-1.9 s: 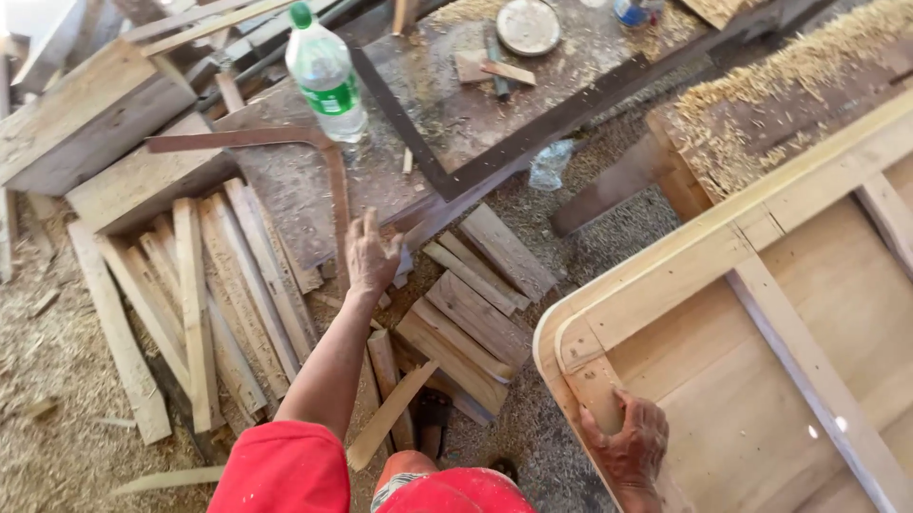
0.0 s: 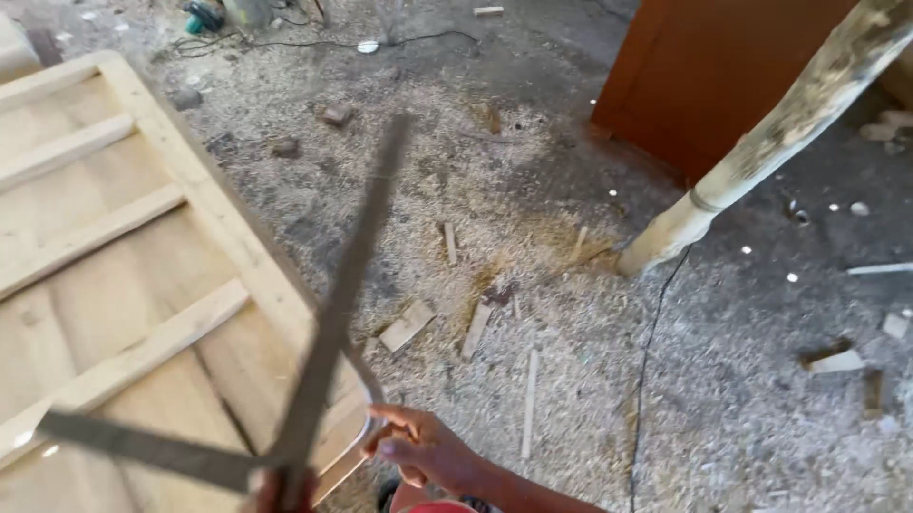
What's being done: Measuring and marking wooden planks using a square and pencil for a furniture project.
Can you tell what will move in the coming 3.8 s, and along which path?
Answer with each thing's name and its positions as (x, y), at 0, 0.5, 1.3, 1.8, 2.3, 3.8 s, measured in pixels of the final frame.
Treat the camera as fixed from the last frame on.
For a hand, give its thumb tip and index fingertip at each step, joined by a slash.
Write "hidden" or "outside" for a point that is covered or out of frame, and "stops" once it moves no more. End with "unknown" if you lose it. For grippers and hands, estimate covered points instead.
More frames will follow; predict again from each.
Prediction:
dark steel framing square: hidden hidden (352, 36) outside outside outside

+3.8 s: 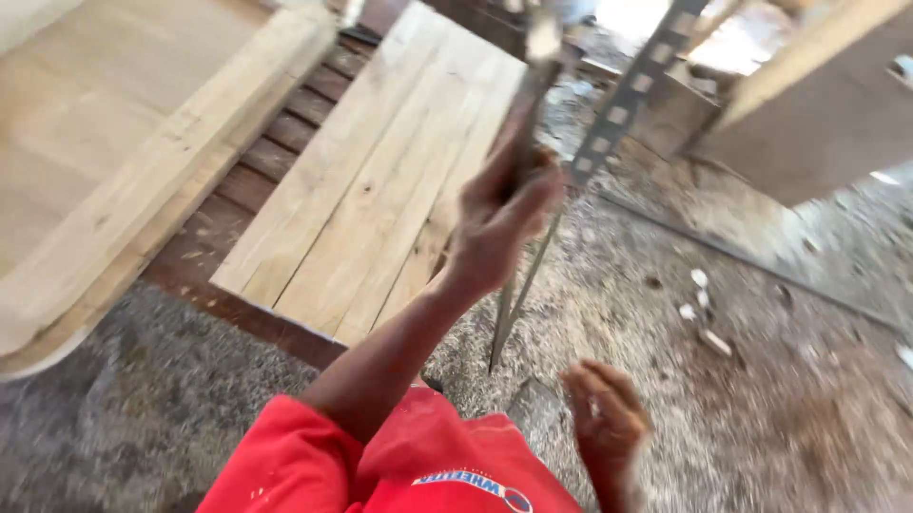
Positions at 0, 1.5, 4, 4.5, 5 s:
dark steel framing square: (519, 214) (379, 319) (373, 317) (386, 323) (384, 313)
left hand: (559, 181)/(547, 123) (418, 303)/(411, 306) (411, 305)/(414, 304) (409, 306)/(403, 311) (412, 297)/(417, 310)
right hand: (572, 379)/(579, 366) (499, 134)/(491, 158) unknown

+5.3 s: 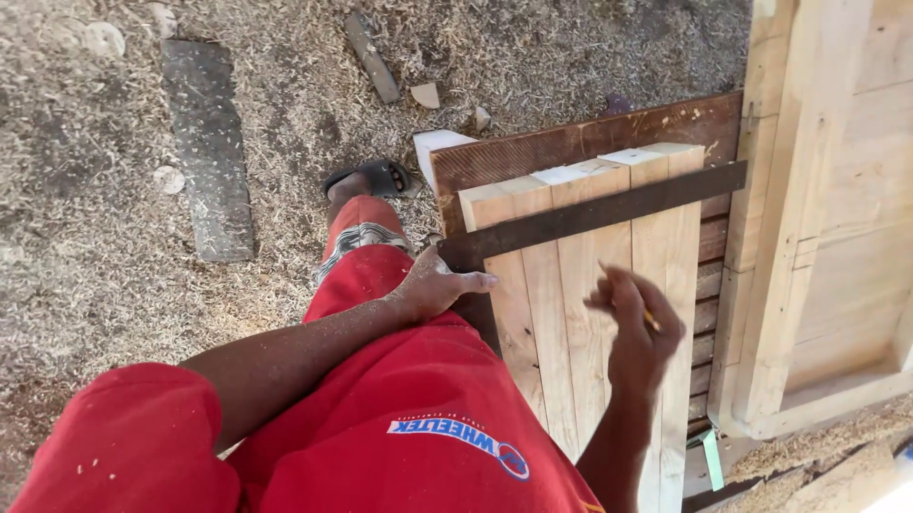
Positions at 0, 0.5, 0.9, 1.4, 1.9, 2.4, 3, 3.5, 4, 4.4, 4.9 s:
dark steel framing square: (496, 239) (497, 239) (496, 238) (500, 234) (495, 242) (498, 240) (493, 242) (478, 245) (499, 238) stops
yellow pencil: (633, 301) (635, 273) (636, 316) (634, 388) (641, 370) (638, 360) (550, 220) (535, 217) (600, 195) (683, 172) (763, 154)
left hand: (491, 281)/(458, 247) (492, 282)/(481, 253) (489, 284)/(473, 252) (485, 282)/(479, 292) (487, 282)/(464, 264) (490, 279)/(484, 264) (496, 275)/(494, 255) (495, 275)/(496, 263) (494, 274)/(488, 268) (497, 270)/(492, 261) (492, 267)/(477, 251)
right hand: (637, 287)/(617, 278) (618, 252)/(610, 241) (630, 296)/(615, 285) (624, 374)/(624, 358) (633, 356)/(628, 341) (628, 345)/(625, 332) (531, 220)/(531, 209) (513, 216)/(517, 208) (569, 199)/(577, 193) (652, 176)/(655, 175) (729, 157)/(726, 151)

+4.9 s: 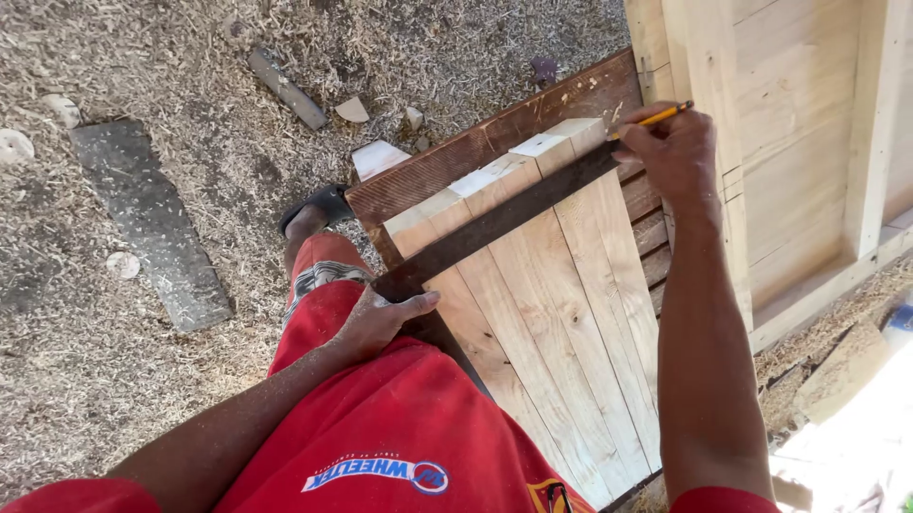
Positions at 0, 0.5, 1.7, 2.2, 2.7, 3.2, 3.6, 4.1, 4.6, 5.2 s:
dark steel framing square: (431, 261) (430, 260) (423, 258) (440, 231) (508, 318) (510, 326) (619, 297) (745, 201) (745, 208) (734, 194)
yellow pencil: (653, 120) hidden hidden (397, 279) (592, 461) outside outside (710, 433) (788, 353) hidden
left hand: (432, 295)/(418, 279) (434, 297)/(428, 283) (430, 292)/(423, 284) (400, 298)/(412, 275) (520, 379)/(513, 371) (567, 385)/(558, 379) (635, 377)/(628, 380) (395, 366)/(408, 346) (308, 387)/(316, 363) (467, 211)/(460, 155)
right hand: (624, 130)/(620, 124) (535, 171)/(540, 172) (566, 152)/(573, 148) (390, 281)/(399, 278) (580, 456)/(578, 439) outside (606, 512)/outside (753, 344)/(747, 365) (777, 340)/(769, 343) outside

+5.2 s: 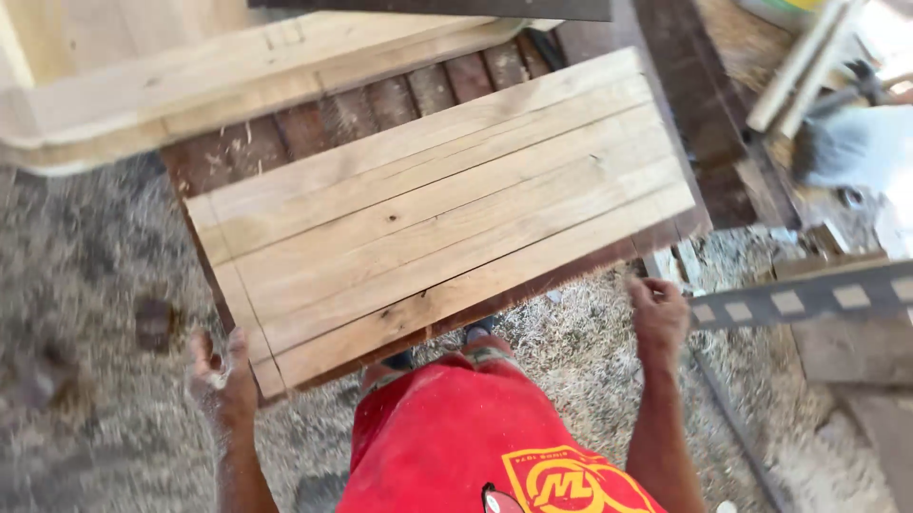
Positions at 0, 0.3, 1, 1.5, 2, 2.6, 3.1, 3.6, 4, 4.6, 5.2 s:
yellow pencil: hidden hidden hidden (683, 234) (720, 120) (639, 110) (636, 114) (638, 113) (666, 101) (663, 102) (642, 112)
left hand: (242, 333)/(203, 329) (259, 305)/(227, 297) (251, 309)/(229, 294) (251, 288)/(247, 304) (244, 286)/(246, 314) (239, 294)/(242, 319) (239, 293)/(239, 317) (235, 295)/(242, 320) (238, 296)/(240, 315) (231, 300)/(239, 320) (241, 289)/(242, 310)
right hand: (632, 279)/(641, 281) (521, 292)/(577, 274) (526, 295)/(546, 279) (729, 212)/(673, 224) (719, 114)/(710, 115) (635, 106)/(632, 112) (627, 111)/(628, 113) (626, 111)/(630, 113) (652, 98)/(653, 101) (646, 102)/(649, 104) (636, 105)/(639, 110)

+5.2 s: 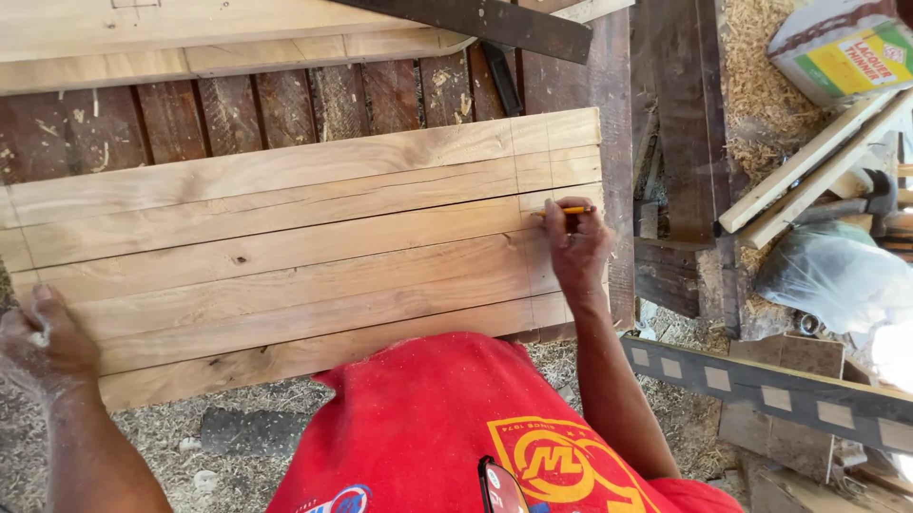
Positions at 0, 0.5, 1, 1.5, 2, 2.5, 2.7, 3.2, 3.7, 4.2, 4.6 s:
yellow pencil: (566, 211) (581, 172) (552, 168) (592, 163) (574, 167) (544, 174) (584, 170) (685, 172) hidden hidden hidden
left hand: (49, 302)/(58, 319) (48, 305)/(64, 323) (48, 301)/(59, 322) (59, 304)/(70, 324) (55, 305)/(69, 322) (47, 293)/(69, 316) (42, 293)/(60, 318) (53, 304)/(71, 322) (46, 300)/(57, 308) (46, 287)/(55, 287) (38, 297)/(3, 274)
right hand: (561, 201)/(564, 206) (568, 162)/(568, 163) (538, 164)/(542, 165) (578, 152)/(576, 156) (558, 156)/(558, 162) (536, 165)/(535, 171) (564, 159)/(561, 163) (676, 154)/(669, 162) (583, 159)/(587, 175) (588, 155)/(596, 167) (590, 153)/(596, 161)

